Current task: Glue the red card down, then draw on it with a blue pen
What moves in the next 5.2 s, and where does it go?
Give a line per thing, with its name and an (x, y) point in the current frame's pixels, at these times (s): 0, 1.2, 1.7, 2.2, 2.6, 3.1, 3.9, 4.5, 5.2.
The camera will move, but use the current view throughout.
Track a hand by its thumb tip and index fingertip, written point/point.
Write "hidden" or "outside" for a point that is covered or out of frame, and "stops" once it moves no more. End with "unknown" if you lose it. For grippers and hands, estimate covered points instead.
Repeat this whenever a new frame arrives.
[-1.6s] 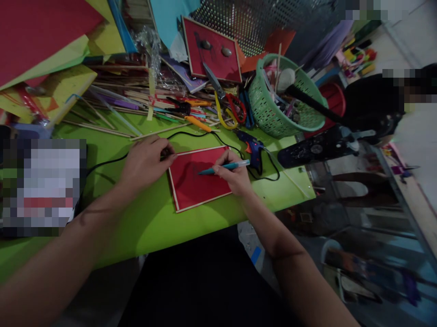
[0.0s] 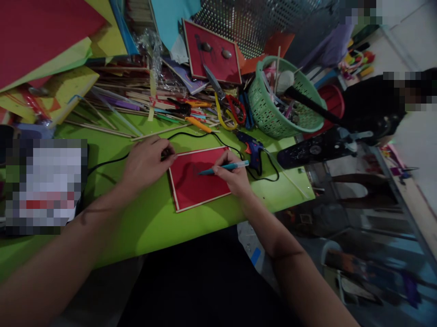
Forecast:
right hand: (211, 165)/(218, 168) (206, 163)/(212, 164) (208, 163)/(212, 165) (209, 161)/(215, 163) (213, 158)/(218, 162) (208, 162)/(214, 163) (207, 164)/(212, 165) (205, 165)/(210, 166) (204, 168)/(209, 169)

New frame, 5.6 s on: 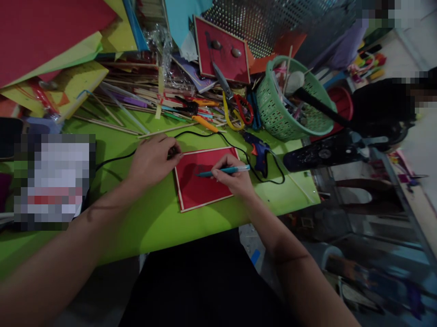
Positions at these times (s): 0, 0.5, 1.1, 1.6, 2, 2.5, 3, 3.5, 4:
blue pen: (223, 172) (226, 173) (232, 167) (227, 173) (227, 173) (233, 166) (228, 173) (232, 169) (230, 165)
right hand: (211, 171)/(216, 171) (212, 173)/(218, 173) (221, 163)/(225, 165) (215, 172)/(221, 173) (213, 174)/(219, 175) (221, 164)/(225, 166) (215, 172)/(221, 173) (220, 168)/(224, 169) (218, 163)/(222, 164)

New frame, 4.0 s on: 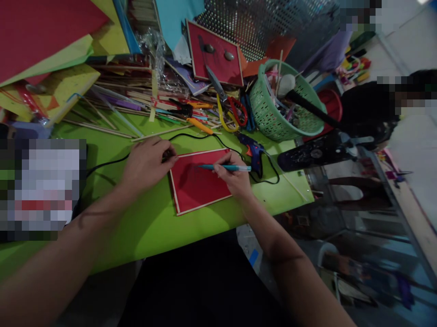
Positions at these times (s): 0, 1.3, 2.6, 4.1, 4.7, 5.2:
blue pen: (225, 167) (228, 169) (232, 175) (236, 160) (230, 157) (222, 162)
left hand: (174, 157)/(173, 157) (175, 157)/(173, 157) (174, 157)/(173, 156) (227, 221)/(226, 217) (216, 233)/(231, 224) (217, 233)/(233, 225)
right hand: (213, 165)/(218, 166) (217, 166)/(222, 169) (219, 172)/(224, 175) (229, 156)/(225, 154) (219, 157)/(217, 154) (208, 162)/(213, 161)

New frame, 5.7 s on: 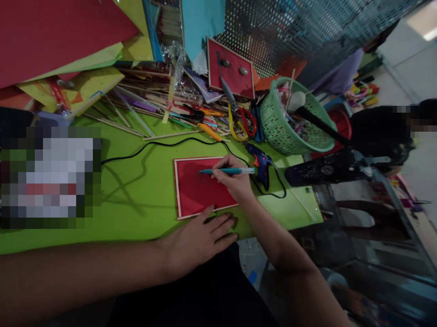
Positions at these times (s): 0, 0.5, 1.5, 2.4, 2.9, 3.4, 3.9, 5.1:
blue pen: (227, 171) (226, 171) (224, 170) (228, 169) (231, 169) (234, 170) (237, 166) (234, 169)
left hand: (218, 245)/(235, 236) (218, 245)/(235, 237) (219, 245)/(235, 236) (220, 244)/(235, 236) (219, 244)/(234, 236) (220, 244)/(235, 236) (218, 244)/(234, 236) outside
right hand: (211, 170)/(216, 170) (211, 170)/(215, 171) (210, 170)/(213, 170) (213, 166)/(217, 168) (218, 166)/(222, 169) (219, 167)/(224, 170) (224, 164)/(228, 167) (222, 165)/(223, 165)

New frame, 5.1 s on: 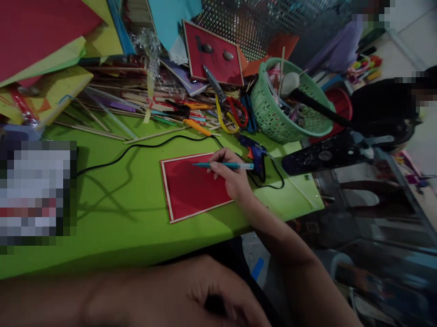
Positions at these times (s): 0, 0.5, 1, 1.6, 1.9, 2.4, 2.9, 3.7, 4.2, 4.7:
blue pen: (223, 165) (223, 164) (221, 164) (223, 162) (221, 163) (217, 166) stops
right hand: (209, 162)/(212, 162) (211, 161)/(213, 161) (208, 163)/(210, 163) (209, 160)/(210, 157) (205, 162)/(209, 160) (200, 165)/(206, 165) stops

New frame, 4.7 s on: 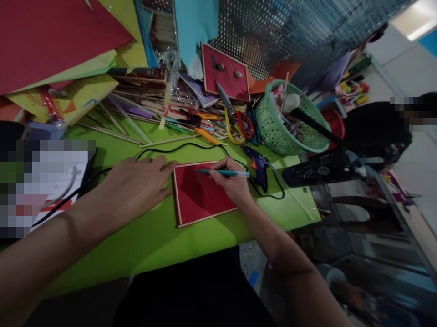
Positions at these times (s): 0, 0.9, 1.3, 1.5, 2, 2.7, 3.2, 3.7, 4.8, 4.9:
blue pen: (223, 173) (231, 172) (229, 172) (229, 172) (230, 171) (233, 172) stops
right hand: (209, 171)/(214, 172) (217, 169)/(221, 171) (216, 170)/(220, 171) (216, 170)/(220, 171) (216, 168)/(221, 170) (219, 169)/(224, 171) stops

